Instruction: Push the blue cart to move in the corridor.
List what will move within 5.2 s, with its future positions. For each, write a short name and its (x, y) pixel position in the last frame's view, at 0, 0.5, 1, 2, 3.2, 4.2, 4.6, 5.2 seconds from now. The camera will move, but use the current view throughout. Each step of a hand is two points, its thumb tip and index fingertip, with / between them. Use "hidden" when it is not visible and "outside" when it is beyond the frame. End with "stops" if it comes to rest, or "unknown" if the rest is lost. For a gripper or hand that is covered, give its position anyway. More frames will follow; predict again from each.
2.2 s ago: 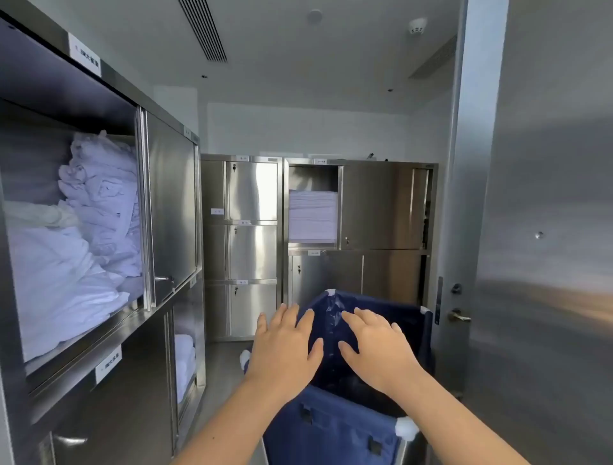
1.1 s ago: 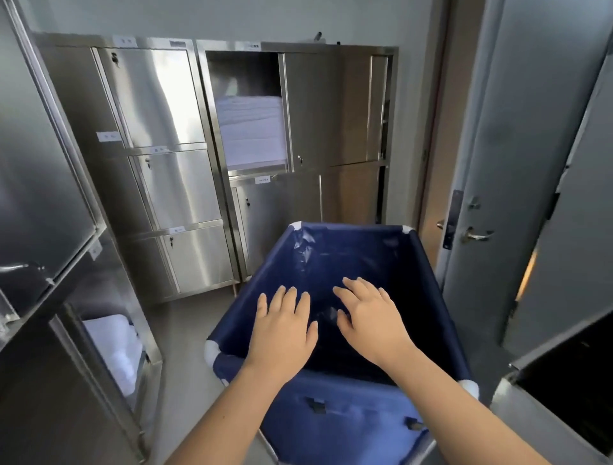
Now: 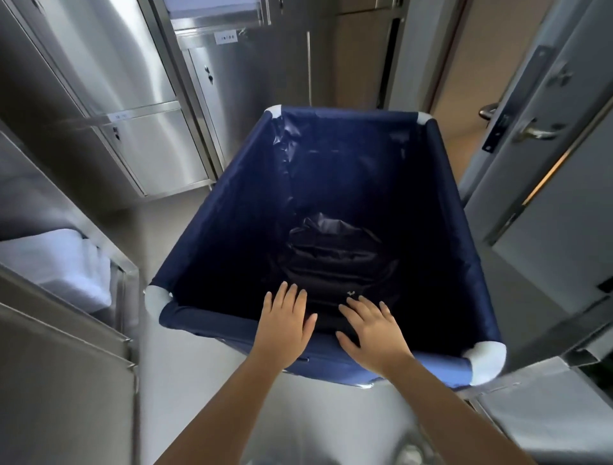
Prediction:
blue fabric laundry cart: (335, 230) (334, 227) (333, 220) (329, 206) (329, 167) (340, 143) (346, 136) (349, 125)
left hand: (311, 317)/(300, 293) (287, 311)/(280, 294) (275, 306)/(275, 284) (256, 262)/(263, 245) (242, 180)/(253, 169) (250, 128)/(261, 130) (257, 119)/(268, 120) (270, 110)/(281, 107)
right hand: (336, 329)/(338, 301) (315, 340)/(323, 305) (303, 329)/(314, 295) (276, 286)/(294, 257) (249, 189)/(270, 176) (251, 139)/(273, 137) (256, 127)/(278, 127) (266, 114)/(286, 117)

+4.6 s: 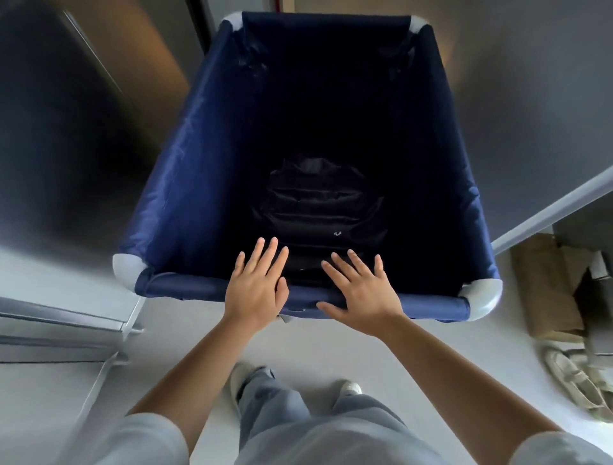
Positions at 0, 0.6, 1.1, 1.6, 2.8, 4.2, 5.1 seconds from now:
blue fabric laundry cart: (318, 163) (268, 128) (274, 92) (295, 50) outside outside outside
left hand: (279, 277)/(282, 256) (242, 230)/(249, 207) (245, 189)/(253, 168) (263, 133)/(268, 117) (315, 27)/(314, 26) outside outside
right hand: (318, 301)/(324, 257) (267, 250)/(290, 221) (271, 203)/(293, 188) (285, 148)/(300, 130) (331, 34)/(342, 28) outside outside

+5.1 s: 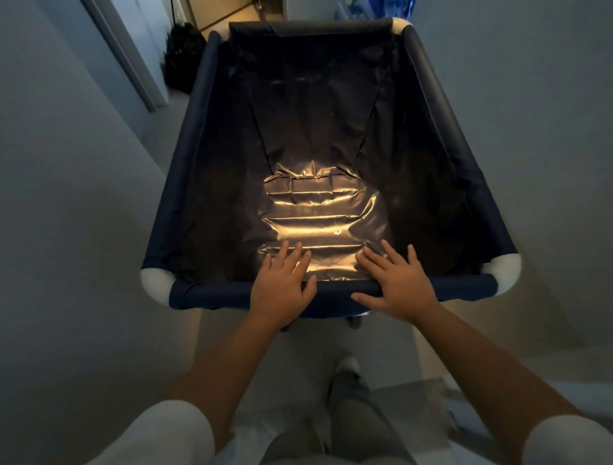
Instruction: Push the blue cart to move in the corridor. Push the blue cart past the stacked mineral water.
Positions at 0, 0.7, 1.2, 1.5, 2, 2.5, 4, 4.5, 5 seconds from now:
blue fabric laundry cart: (320, 167) (314, 76) (297, 46) (288, 30) (281, 7) outside outside outside outside
left hand: (312, 274)/(306, 252) (309, 160)/(301, 146) (286, 121)/(282, 107) (274, 100)/(272, 88) (255, 74)/(256, 62) (239, 58)/(243, 49) outside/(220, 2) outside outside
right hand: (353, 292)/(357, 251) (340, 169)/(343, 147) (312, 130)/(320, 113) (298, 110)/(308, 95) (273, 79)/(289, 74) (250, 53)/(272, 57) (213, 0)/(237, 9) outside outside

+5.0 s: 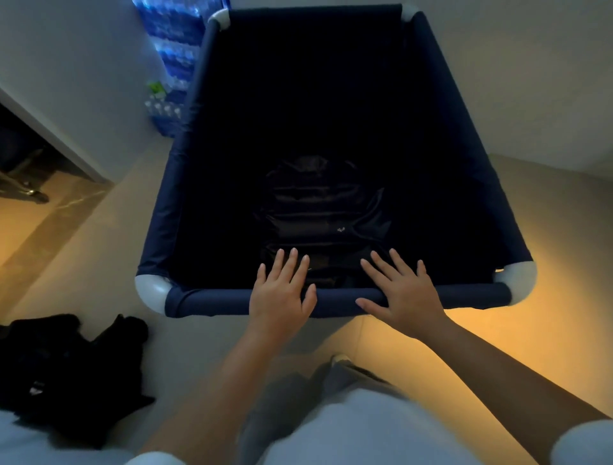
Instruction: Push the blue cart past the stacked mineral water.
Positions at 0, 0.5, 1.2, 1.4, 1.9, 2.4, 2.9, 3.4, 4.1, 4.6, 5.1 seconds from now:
blue fabric laundry cart: (324, 161) (261, 163) (198, 132) (180, 127) (138, 99) (135, 74) (116, 48) (113, 29) (133, 3) outside outside
left hand: (311, 284)/(303, 264) (238, 283)/(245, 253) (130, 233)/(151, 216) (109, 220)/(134, 206) (75, 180)/(104, 172) (67, 131)/(96, 127) (62, 105)/(91, 101) (69, 75)/(95, 73) (91, 35)/(115, 41) (120, 30)/(140, 31) (169, 27)/(189, 27)
right hand: (357, 298)/(364, 257) (274, 300)/(300, 259) (149, 260)/(192, 232) (125, 247)/(175, 230) (64, 198)/(135, 198) (61, 152)/(111, 158) (34, 108)/(98, 127) (39, 76)/(92, 99) (69, 41)/(104, 61) (103, 35)/(127, 56) (151, 31)/(176, 49)

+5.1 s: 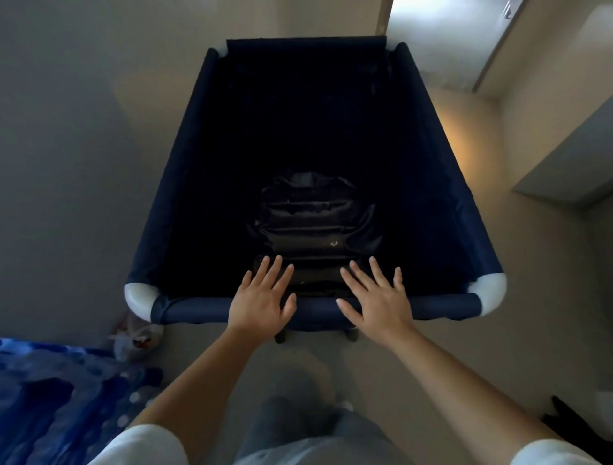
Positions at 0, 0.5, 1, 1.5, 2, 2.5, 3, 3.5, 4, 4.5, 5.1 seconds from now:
blue fabric laundry cart: (312, 180) (293, 120) (284, 76) (291, 35) (289, 9) outside outside outside outside outside outside
left hand: (292, 293)/(289, 262) (276, 212)/(276, 192) (266, 153)/(268, 138) (267, 93)/(268, 91) (269, 67)/(272, 63) (277, 43)/(279, 46) (294, 26)/(294, 24) (306, 9)/(306, 15) outside/(305, 1) outside outside
right hand: (338, 299)/(344, 273) (312, 215)/(323, 201) (296, 157)/(307, 148) (293, 101)/(303, 99) (292, 70)/(303, 73) (300, 47)/(310, 51) (316, 27)/(323, 31) (327, 12)/(333, 18) outside/(330, 3) outside outside

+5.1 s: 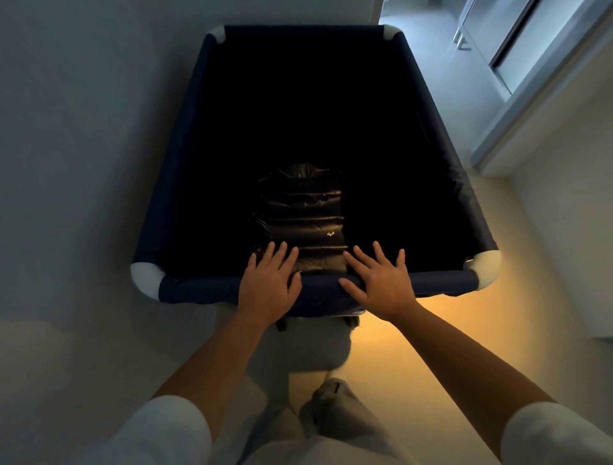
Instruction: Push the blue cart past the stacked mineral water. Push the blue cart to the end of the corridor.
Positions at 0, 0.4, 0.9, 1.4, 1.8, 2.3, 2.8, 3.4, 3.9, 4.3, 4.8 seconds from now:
blue fabric laundry cart: (310, 167) (294, 191) (274, 238) (251, 290) (229, 358) outside outside outside outside outside outside
left hand: (296, 270)/(293, 248) (280, 303)/(279, 274) (222, 349)/(226, 315) (206, 417)/(212, 375) outside/(185, 446) outside outside outside outside outside outside
right hand: (339, 276)/(346, 248) (326, 312)/(337, 275) (269, 375)/(287, 326) (259, 442)/(285, 387) outside outside outside outside outside outside outside

